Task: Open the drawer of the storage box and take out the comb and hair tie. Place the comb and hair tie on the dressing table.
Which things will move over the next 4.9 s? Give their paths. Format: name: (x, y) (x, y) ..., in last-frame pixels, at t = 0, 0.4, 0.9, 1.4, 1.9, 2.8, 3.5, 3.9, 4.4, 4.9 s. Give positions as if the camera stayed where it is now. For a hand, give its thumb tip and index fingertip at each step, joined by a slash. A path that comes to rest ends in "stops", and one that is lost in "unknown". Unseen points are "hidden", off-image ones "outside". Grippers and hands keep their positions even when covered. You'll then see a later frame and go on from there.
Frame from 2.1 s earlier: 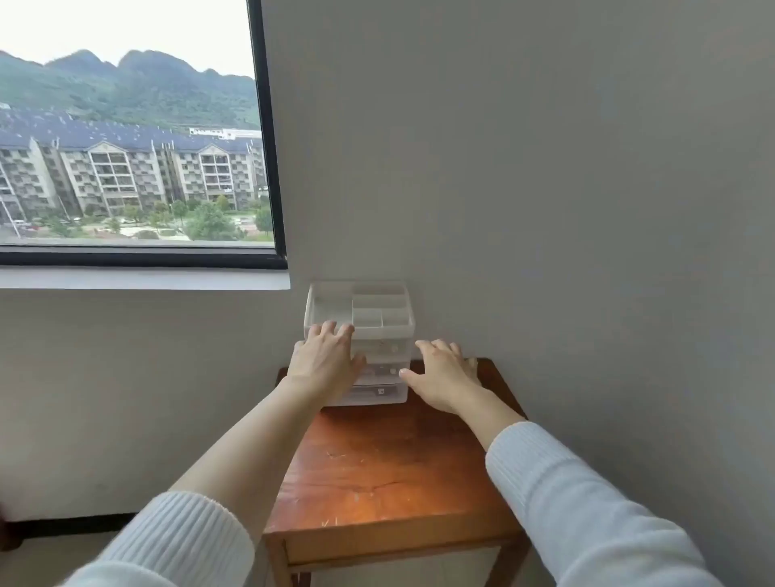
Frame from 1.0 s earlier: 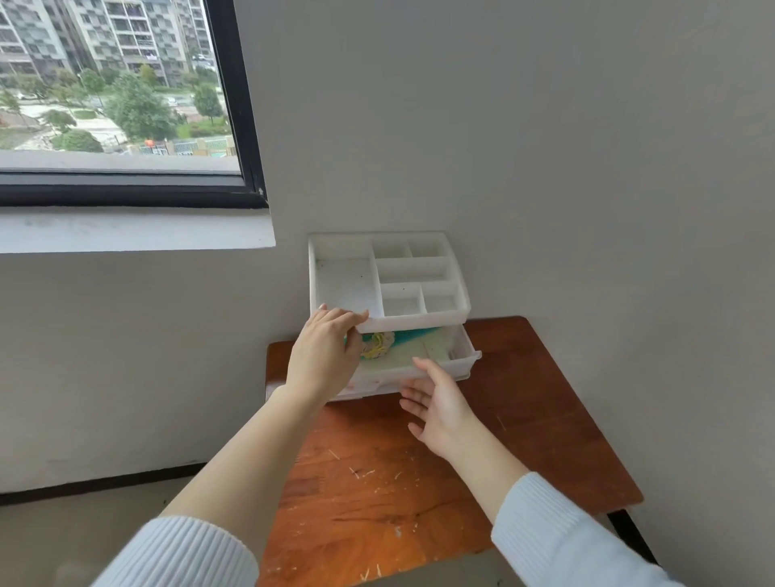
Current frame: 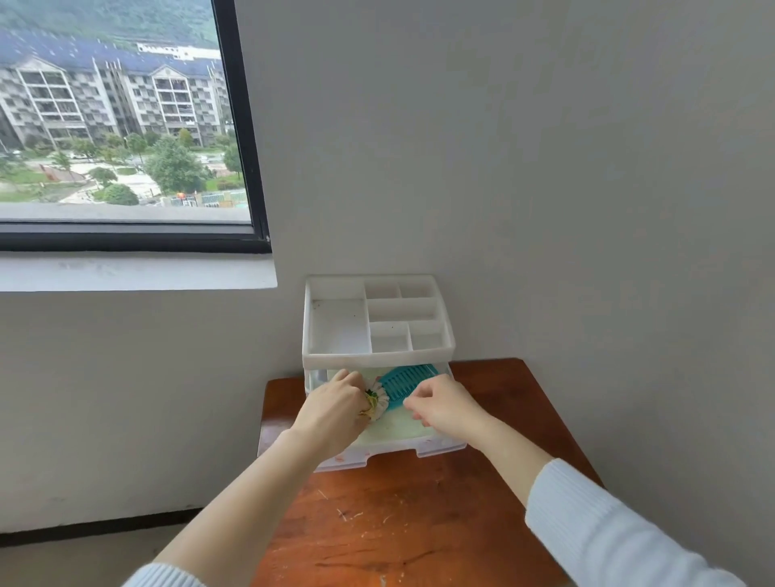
teal wide-tooth comb: (400, 384) (388, 390) (393, 394) (342, 378) outside hidden hidden hidden hidden hidden
teal tail comb: hidden (346, 425) (335, 427) (236, 482) outside hidden hidden hidden hidden hidden
beige scrunchie: (377, 401) (338, 352) (337, 357) (300, 372) outside hidden hidden hidden hidden hidden
yellow hair tie: (369, 404) (320, 340) (320, 344) (280, 359) hidden hidden hidden hidden hidden hidden
left hand: (370, 406)/(370, 391) (323, 339)/(321, 342) (322, 344)/(320, 352) (283, 360)/(287, 362) outside unknown
right hand: (407, 399)/(404, 410) (366, 418)/(350, 397) (360, 413)/(356, 410) (347, 382)/(342, 381) outside unknown

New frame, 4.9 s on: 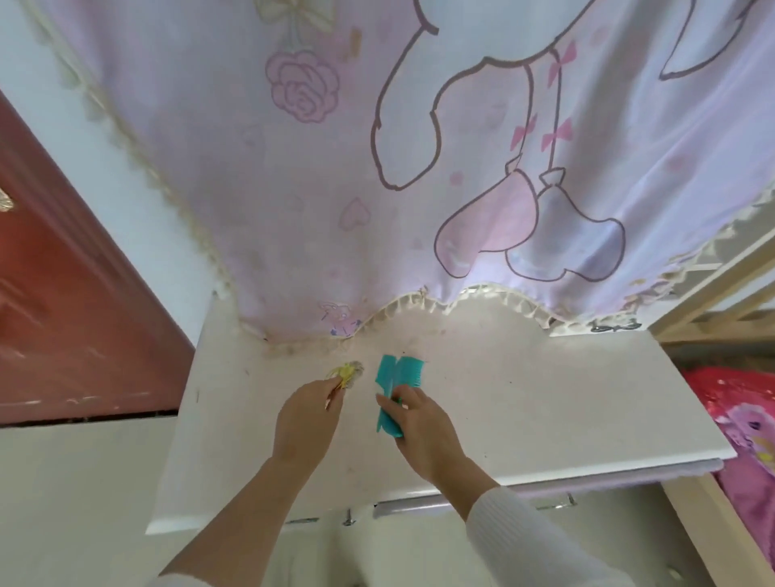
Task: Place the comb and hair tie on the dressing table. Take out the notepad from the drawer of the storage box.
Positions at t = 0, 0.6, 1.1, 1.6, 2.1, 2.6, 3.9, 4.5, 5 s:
teal wide-tooth comb: (403, 387) (432, 387) (422, 401) (404, 496) hidden hidden hidden hidden hidden
beige scrunchie: (350, 373) (353, 404) (353, 404) (353, 404) hidden hidden hidden hidden hidden
yellow hair tie: (343, 376) (335, 394) (317, 418) (269, 506) hidden hidden hidden hidden hidden
left hand: (338, 384)/(343, 381) (324, 399)/(329, 388) (319, 431)/(325, 414) outside unknown
right hand: (398, 438)/(383, 400) (440, 455)/(416, 412) (426, 456)/(415, 407) outside unknown

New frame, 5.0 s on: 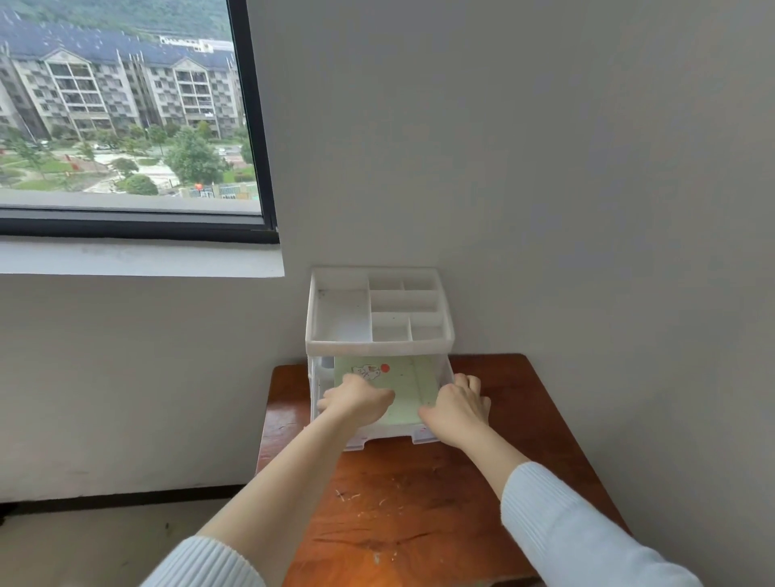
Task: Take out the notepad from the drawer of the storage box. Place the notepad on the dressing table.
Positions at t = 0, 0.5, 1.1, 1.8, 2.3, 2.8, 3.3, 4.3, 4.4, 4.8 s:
translucent plastic drawer: (383, 405) (383, 405) (383, 405) (374, 360) (362, 364) (362, 364) hidden hidden hidden hidden
light green cartoon notepad: (387, 387) (389, 386) (406, 431) (385, 390) (350, 426) outside hidden hidden hidden hidden
left hand: (384, 395)/(363, 392) (344, 389)/(338, 380) (355, 467)/(351, 433) (340, 399)/(349, 389) (298, 450)/(304, 435) outside unknown
right hand: (425, 403)/(438, 396) (426, 391)/(442, 393) (456, 438)/(464, 456) (433, 407)/(434, 410) (398, 425)/(387, 416) outside unknown

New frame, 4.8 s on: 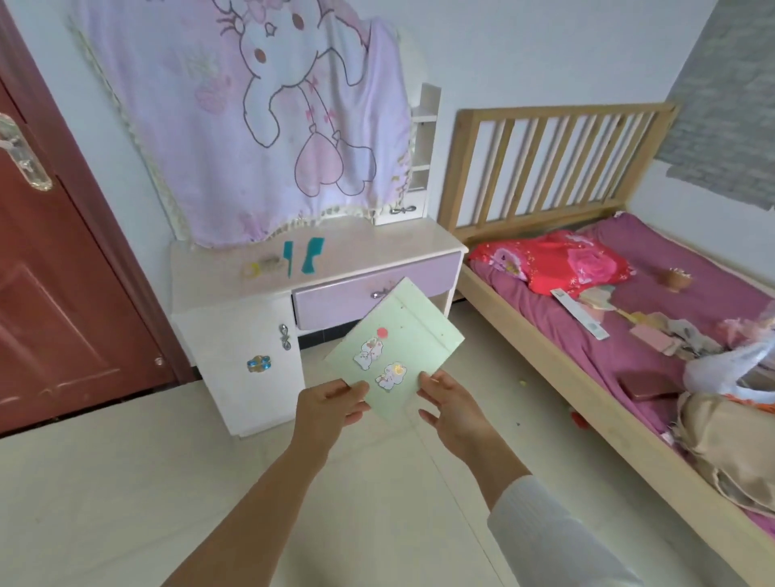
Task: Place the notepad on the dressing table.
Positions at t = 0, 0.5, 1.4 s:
light green cartoon notepad: (395, 350) (372, 261) (357, 237)
left hand: (367, 389)/(369, 392) (352, 277)/(352, 273) (349, 245)/(348, 245)
right hand: (416, 375)/(416, 380) (394, 262)/(392, 261) (374, 241)/(374, 240)

